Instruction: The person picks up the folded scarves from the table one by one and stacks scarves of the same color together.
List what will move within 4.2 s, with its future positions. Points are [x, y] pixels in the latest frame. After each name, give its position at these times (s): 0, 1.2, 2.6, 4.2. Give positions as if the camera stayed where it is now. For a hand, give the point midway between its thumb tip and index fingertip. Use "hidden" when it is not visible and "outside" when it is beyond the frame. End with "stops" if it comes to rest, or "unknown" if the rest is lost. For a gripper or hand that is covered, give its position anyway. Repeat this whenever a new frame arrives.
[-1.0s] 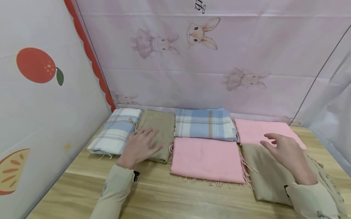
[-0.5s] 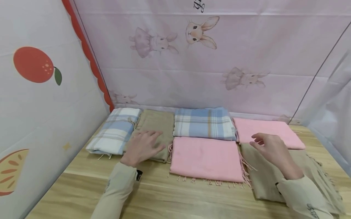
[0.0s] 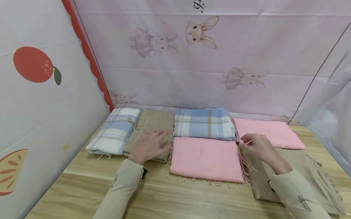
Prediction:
pink fringed scarf: [206, 159] [206, 159] [206, 171] [207, 172]
left hand: [169, 138] [181, 149] [180, 160] [195, 146]
right hand: [238, 143] [224, 153] [225, 165] [236, 150]

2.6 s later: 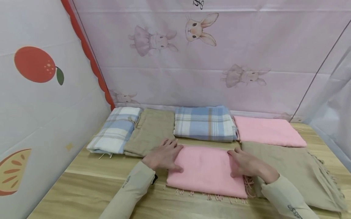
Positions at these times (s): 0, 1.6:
left hand: [181, 159] [195, 145]
right hand: [226, 163] [237, 148]

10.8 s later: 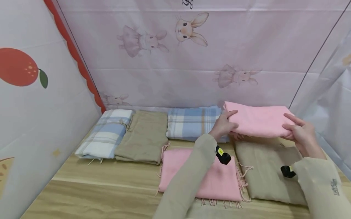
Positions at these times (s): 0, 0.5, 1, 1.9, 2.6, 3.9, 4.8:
pink folded scarf: [259, 120] [256, 121] [255, 122] [250, 123] [242, 124] [227, 130] [221, 135]
left hand: [235, 118] [232, 119] [230, 119] [223, 120] [215, 120] [198, 127] [192, 133]

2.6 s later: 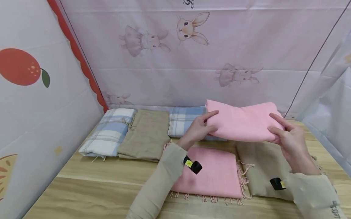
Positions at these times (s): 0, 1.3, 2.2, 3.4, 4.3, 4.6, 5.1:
pink folded scarf: [243, 122] [228, 128] [222, 133] [212, 143] [207, 153] [206, 158] [204, 165]
left hand: [216, 119] [199, 125] [193, 132] [182, 141] [178, 153] [177, 158] [175, 166]
right hand: [264, 118] [248, 127] [244, 132] [235, 140] [230, 151] [229, 156] [227, 165]

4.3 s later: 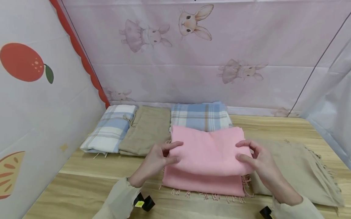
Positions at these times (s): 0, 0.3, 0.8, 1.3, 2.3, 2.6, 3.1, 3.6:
pink folded scarf: [209, 152] [208, 157] [206, 163] [205, 166] [205, 157] stops
left hand: [179, 151] [179, 156] [176, 164] [176, 165] [178, 156] [177, 156] [178, 156] [189, 143]
right hand: [232, 149] [231, 154] [229, 164] [229, 170] [227, 162] [226, 162] [227, 161] [247, 150]

